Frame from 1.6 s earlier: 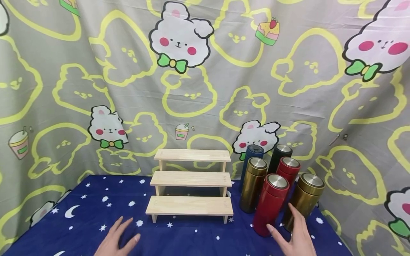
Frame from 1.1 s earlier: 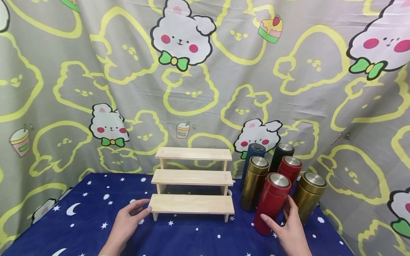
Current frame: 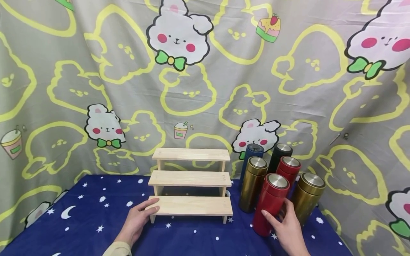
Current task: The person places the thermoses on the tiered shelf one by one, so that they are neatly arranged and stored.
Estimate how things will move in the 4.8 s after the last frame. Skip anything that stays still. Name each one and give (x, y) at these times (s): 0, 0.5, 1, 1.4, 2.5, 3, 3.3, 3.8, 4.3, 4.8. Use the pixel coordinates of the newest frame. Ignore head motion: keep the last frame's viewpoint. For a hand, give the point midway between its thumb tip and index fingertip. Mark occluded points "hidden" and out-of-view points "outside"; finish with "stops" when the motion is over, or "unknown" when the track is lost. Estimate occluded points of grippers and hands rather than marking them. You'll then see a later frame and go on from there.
red thermos: (270, 204) (267, 203) (258, 199) (248, 191) (219, 177) (208, 172) (202, 168) (198, 160) (192, 148) (188, 139)
right hand: (274, 204) (271, 202) (259, 197) (249, 190) (220, 176) (209, 170) (203, 166) (198, 156) (193, 144) (189, 136)

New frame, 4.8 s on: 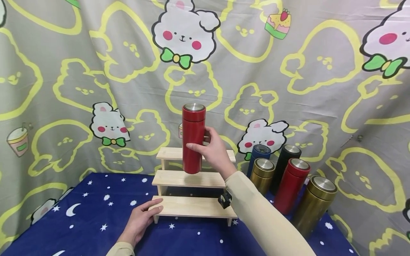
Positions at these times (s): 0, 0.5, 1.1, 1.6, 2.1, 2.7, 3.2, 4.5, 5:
red thermos: (193, 139) (192, 131) (188, 125) (186, 127) stops
right hand: (194, 136) (193, 128) (187, 121) (186, 122) (186, 124) (199, 134) (214, 154) (272, 188) (268, 190)

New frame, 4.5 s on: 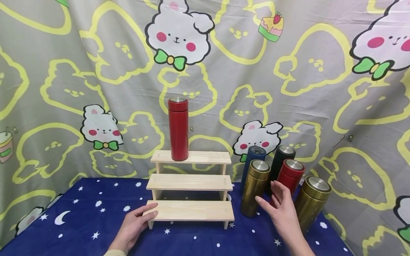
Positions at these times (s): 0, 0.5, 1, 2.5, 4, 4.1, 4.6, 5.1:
gold thermos: (254, 188) (254, 188) (253, 188) (254, 186) (250, 163) (250, 162) (247, 160) (244, 155)
right hand: (268, 189) (264, 191) (261, 192) (256, 189) (252, 167) (251, 167) (249, 164) (246, 158)

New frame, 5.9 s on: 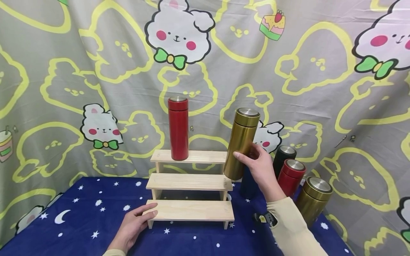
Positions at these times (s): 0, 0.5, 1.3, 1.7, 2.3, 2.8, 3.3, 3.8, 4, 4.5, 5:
gold thermos: (240, 144) (236, 139) (230, 132) (226, 128) (226, 127) (224, 128) stops
right hand: (242, 147) (236, 143) (232, 135) (226, 132) (226, 130) (224, 131) (225, 131) (230, 136) (231, 142) (233, 154) (243, 168)

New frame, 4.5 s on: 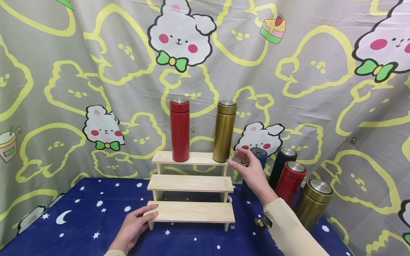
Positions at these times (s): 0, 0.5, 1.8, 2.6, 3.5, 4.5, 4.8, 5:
right hand: (234, 156) (243, 169) (267, 196) (277, 206) (307, 222) (316, 214) (310, 215) (309, 215)

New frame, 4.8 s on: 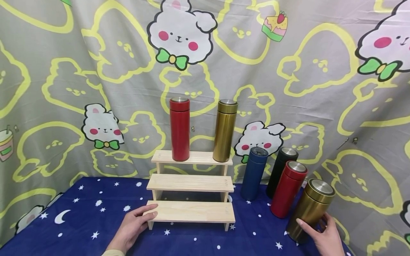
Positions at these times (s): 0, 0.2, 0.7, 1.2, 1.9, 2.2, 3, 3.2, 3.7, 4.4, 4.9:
gold thermos: (309, 210) (309, 210) (309, 210) (307, 209) (290, 205) (283, 202) (270, 195) (268, 193) (262, 190) (252, 186) (240, 183)
right hand: (311, 215) (310, 216) (309, 217) (306, 215) (290, 210) (282, 207) (268, 198) (266, 196) (261, 195) (251, 190) (238, 188)

